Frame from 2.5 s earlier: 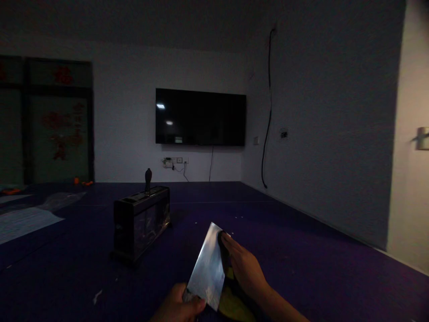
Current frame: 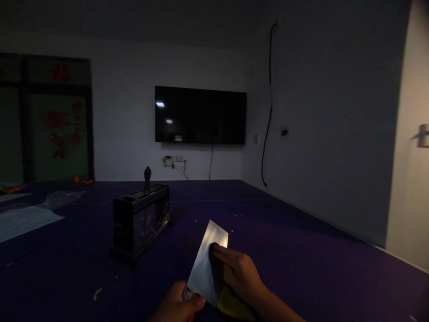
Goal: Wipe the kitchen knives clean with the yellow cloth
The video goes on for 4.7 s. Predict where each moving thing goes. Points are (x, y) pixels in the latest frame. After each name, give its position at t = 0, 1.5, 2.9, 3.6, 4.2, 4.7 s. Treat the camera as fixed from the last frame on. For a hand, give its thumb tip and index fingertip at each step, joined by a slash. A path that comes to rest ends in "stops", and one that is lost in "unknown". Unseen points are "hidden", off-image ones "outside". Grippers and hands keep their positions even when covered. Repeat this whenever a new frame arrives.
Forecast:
yellow cloth: (228, 291) (223, 299) (224, 297) (231, 290) (222, 300) (220, 301)
right hand: (229, 269)/(209, 254) (225, 280)/(204, 274) (227, 277)/(207, 269) (235, 253)/(223, 235) (224, 282)/(202, 272) (224, 287)/(202, 276)

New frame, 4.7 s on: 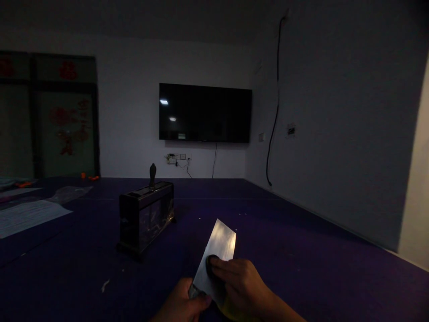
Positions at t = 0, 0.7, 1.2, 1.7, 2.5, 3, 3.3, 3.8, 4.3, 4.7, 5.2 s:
steel kitchen cleaver: (215, 261) (218, 267) (217, 267) (217, 265) (219, 270) (219, 267) (219, 268) (219, 273) (219, 271) (214, 263) (213, 259)
yellow cloth: (225, 299) (236, 290) (233, 294) (230, 296) (237, 291) (232, 297) (228, 298) (238, 292) (237, 291) (232, 289) (219, 294)
left hand: (213, 295)/(204, 293) (213, 300)/(204, 294) (213, 300)/(204, 294) (213, 300)/(204, 293) (211, 303)/(203, 294) (214, 306)/(203, 299) (213, 307)/(203, 295) (214, 310)/(204, 299) (213, 305)/(204, 298) (207, 294)/(202, 291) (209, 292)/(203, 286)
right hand: (229, 285)/(207, 274) (237, 255)/(222, 240) (233, 264)/(215, 255) (232, 273)/(213, 268) (239, 251)/(225, 234) (232, 272)/(211, 255) (229, 275)/(208, 262) (238, 252)/(222, 236) (240, 251)/(226, 234) (236, 265)/(217, 246) (223, 293)/(205, 282)

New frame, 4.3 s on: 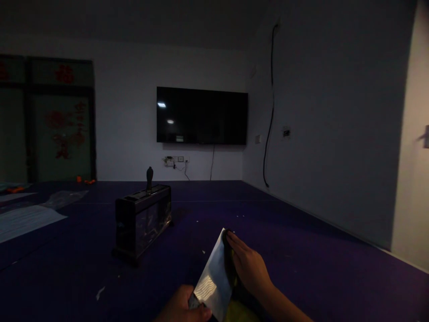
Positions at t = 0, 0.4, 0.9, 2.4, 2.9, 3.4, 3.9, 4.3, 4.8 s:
steel kitchen cleaver: (217, 275) (212, 267) (210, 263) (212, 266) stops
yellow cloth: (235, 295) (230, 292) (216, 298) (220, 299) (221, 299) (222, 298) (220, 300) (216, 301) (223, 296)
left hand: (210, 310)/(202, 303) (205, 299)/(200, 296) (206, 297)/(201, 290) (206, 301)/(200, 293) (206, 300)/(199, 293) (207, 301)/(200, 294) (206, 301)/(201, 295) (205, 300)/(198, 291) (206, 303)/(199, 294)
right hand: (238, 254)/(223, 236) (234, 268)/(215, 249) (220, 297)/(203, 287) (227, 282)/(208, 275) (227, 285)/(207, 278) (227, 279)/(207, 269) (227, 286)/(209, 280) (225, 296)/(209, 293) (228, 280)/(208, 264)

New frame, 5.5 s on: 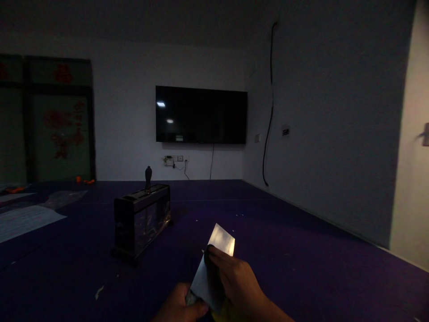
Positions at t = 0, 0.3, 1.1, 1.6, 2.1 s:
yellow cloth: (221, 298) (213, 298) (219, 297) (205, 304) (220, 299)
left hand: (206, 306)/(200, 293) (208, 306)/(202, 296) (205, 303)/(198, 294) (213, 319)/(206, 299) (207, 312)/(197, 297)
right hand: (224, 274)/(205, 260) (216, 290)/(198, 281) (225, 276)/(205, 261) (206, 308)/(197, 305) (224, 277)/(204, 266)

